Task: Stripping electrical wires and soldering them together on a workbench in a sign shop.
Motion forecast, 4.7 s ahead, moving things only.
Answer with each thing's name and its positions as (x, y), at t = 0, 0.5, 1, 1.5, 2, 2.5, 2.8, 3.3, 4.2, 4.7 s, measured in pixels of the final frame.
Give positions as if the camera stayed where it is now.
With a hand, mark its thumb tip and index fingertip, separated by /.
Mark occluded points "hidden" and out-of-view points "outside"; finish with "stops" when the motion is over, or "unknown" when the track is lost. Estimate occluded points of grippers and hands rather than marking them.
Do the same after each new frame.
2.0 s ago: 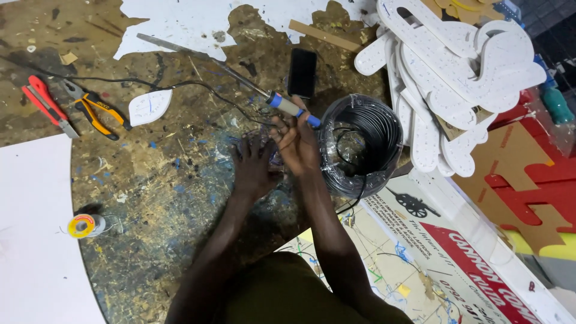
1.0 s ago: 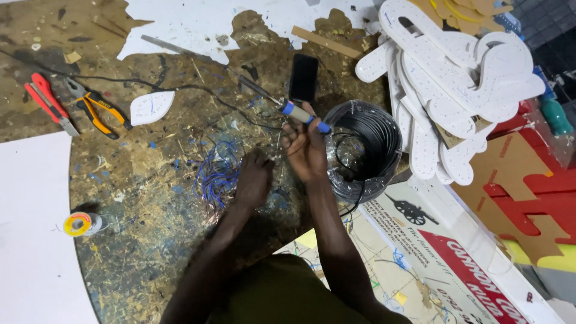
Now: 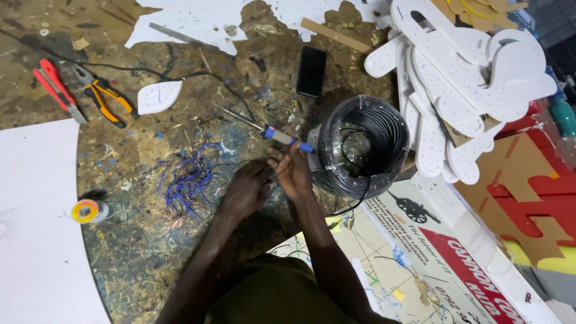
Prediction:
blue and grey soldering iron: (269, 132) (262, 134) (247, 149) (249, 169) (236, 162) (236, 154) (236, 152) (235, 153) (217, 125) (200, 161)
left hand: (272, 183)/(274, 171) (203, 182)/(208, 185) (161, 185)/(165, 176) (86, 177)/(92, 171) (150, 190)/(155, 183) (158, 170)/(168, 172) (176, 158)/(172, 163) (189, 153)/(186, 161) (118, 159)/(129, 153) (90, 197)/(86, 195)
right hand: (298, 143)/(286, 129) (291, 145)/(277, 136) (266, 160)/(262, 152) (265, 178)/(263, 172) (256, 168)/(253, 164) (255, 153)/(252, 151) (256, 153)/(250, 148) (256, 154)/(250, 151) (244, 137)/(237, 122) (223, 158)/(217, 151)

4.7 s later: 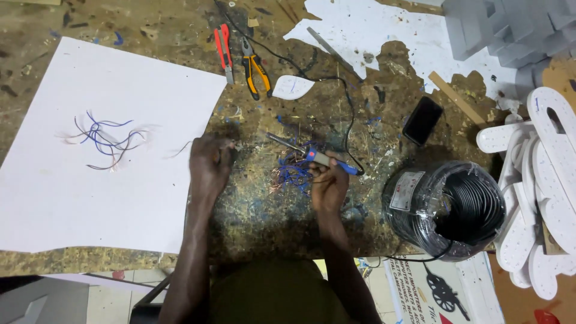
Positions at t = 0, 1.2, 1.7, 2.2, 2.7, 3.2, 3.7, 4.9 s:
blue and grey soldering iron: (311, 155) (294, 156) (294, 158) (294, 157) (293, 157) (293, 156) (292, 157) (315, 159)
short black wire: (186, 146) (212, 124) (213, 126) (213, 126) (214, 126) (213, 125) (214, 126) (156, 150)
left hand: (233, 145)/(231, 142) (240, 137)/(239, 143) (243, 139)/(240, 145) (242, 139)/(240, 144) (242, 139)/(240, 144) (241, 136)/(235, 146) (243, 140)/(238, 146) (180, 150)/(171, 145)
right hand: (333, 161)/(328, 152) (314, 161)/(311, 155) (314, 163)/(310, 156) (313, 162)/(309, 155) (312, 163)/(309, 156) (312, 162)/(309, 155) (312, 163)/(308, 156) (334, 166)/(331, 160)

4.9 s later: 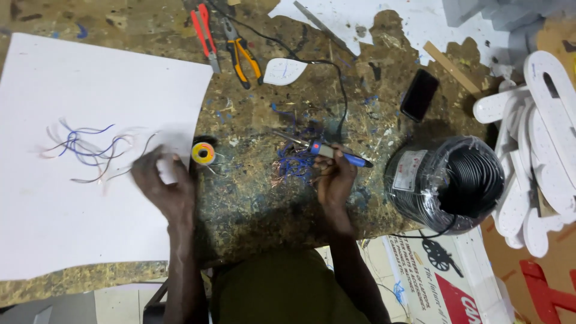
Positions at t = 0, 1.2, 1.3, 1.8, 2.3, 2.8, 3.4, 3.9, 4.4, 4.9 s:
blue and grey soldering iron: (316, 148) (336, 130) (330, 133) (310, 137) (305, 140) (296, 142) (297, 153) stops
short blue wire: hidden (254, 137) (244, 151) (216, 153) (222, 124) (226, 130) (234, 143) stops
left hand: (173, 155)/(162, 151) (249, 138)/(253, 133) (238, 157)/(245, 149) (226, 156)/(226, 148) (223, 133)/(225, 133) (227, 140)/(233, 130) (231, 148)/(234, 145) stops
right hand: (336, 153)/(332, 147) (360, 142)/(355, 132) (353, 145)/(346, 135) (333, 148)/(328, 138) (328, 148)/(325, 140) (317, 148)/(313, 142) (317, 156)/(312, 151) stops

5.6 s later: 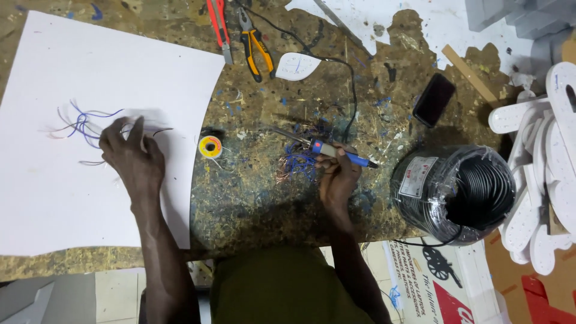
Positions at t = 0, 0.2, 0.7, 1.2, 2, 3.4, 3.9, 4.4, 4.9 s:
blue and grey soldering iron: (318, 147) (338, 145) (372, 147) (384, 147) (342, 144) (298, 155) (297, 155) (300, 154) (316, 150)
short blue wire: (126, 129) (139, 124) stops
short black wire: hidden hidden hidden hidden (231, 129) (245, 139) (245, 139) (244, 142) (160, 128)
left hand: (144, 143)/(143, 120) (199, 134)/(198, 116) (322, 120)/(323, 119) (337, 105)/(341, 95) (239, 121)/(239, 121) (243, 137)/(244, 142) (243, 136)/(243, 141) (244, 140)/(245, 141) (154, 126)/(154, 129)
right hand: (340, 151)/(332, 146) (358, 153)/(353, 148) (389, 163)/(384, 157) (401, 165)/(397, 156) (365, 155)/(360, 145) (318, 161)/(314, 155) (318, 160)/(314, 153) (321, 160)/(316, 155) (337, 156)/(333, 151)

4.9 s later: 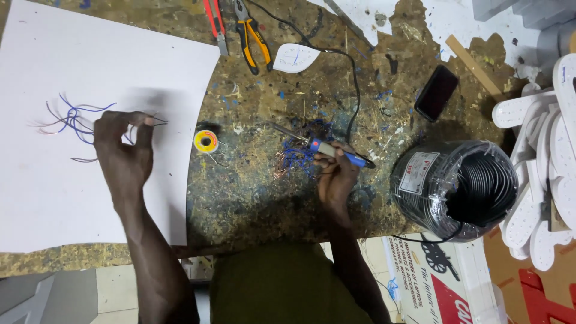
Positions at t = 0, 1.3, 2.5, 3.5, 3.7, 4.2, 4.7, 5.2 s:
blue and grey soldering iron: (316, 144) (369, 138) (298, 151) stops
short black wire: (155, 120) (134, 140) stops
short blue wire: hidden (288, 106) (243, 135) stops
left hand: (148, 118)/(148, 121) (303, 79)/(298, 68) (241, 136)/(242, 136) stops
right hand: (337, 150)/(333, 144) (389, 156)/(383, 147) (320, 155)/(314, 150) stops

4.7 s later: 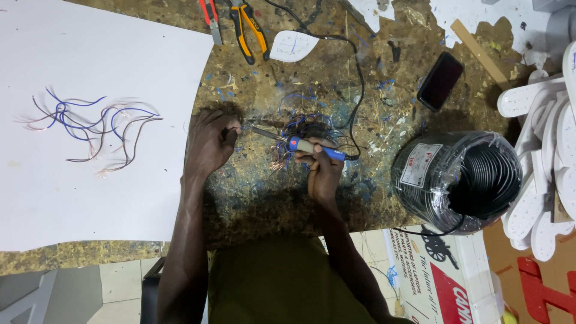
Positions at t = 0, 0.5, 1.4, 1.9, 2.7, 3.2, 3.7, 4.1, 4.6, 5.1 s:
blue and grey soldering iron: (293, 142) (294, 144) (305, 140) (348, 132) (388, 131) (328, 137) (297, 144) stops
short blue wire: (239, 126) (239, 126) (168, 130) (159, 129) (154, 141) stops
short blue wire: hidden hidden hidden hidden hidden (242, 105) (238, 127) stops
left hand: (240, 126)/(238, 131) (239, 128)/(238, 132) (170, 119)/(168, 119) (154, 128)/(160, 125) (314, 96)/(310, 86) (238, 104)/(239, 104) (235, 132)/(235, 131) stops
right hand: (317, 148)/(310, 141) (318, 148)/(311, 142) (329, 145)/(323, 138) (374, 139)/(369, 131) (411, 148)/(407, 142) (354, 142)/(348, 138) (320, 148)/(315, 143) stops

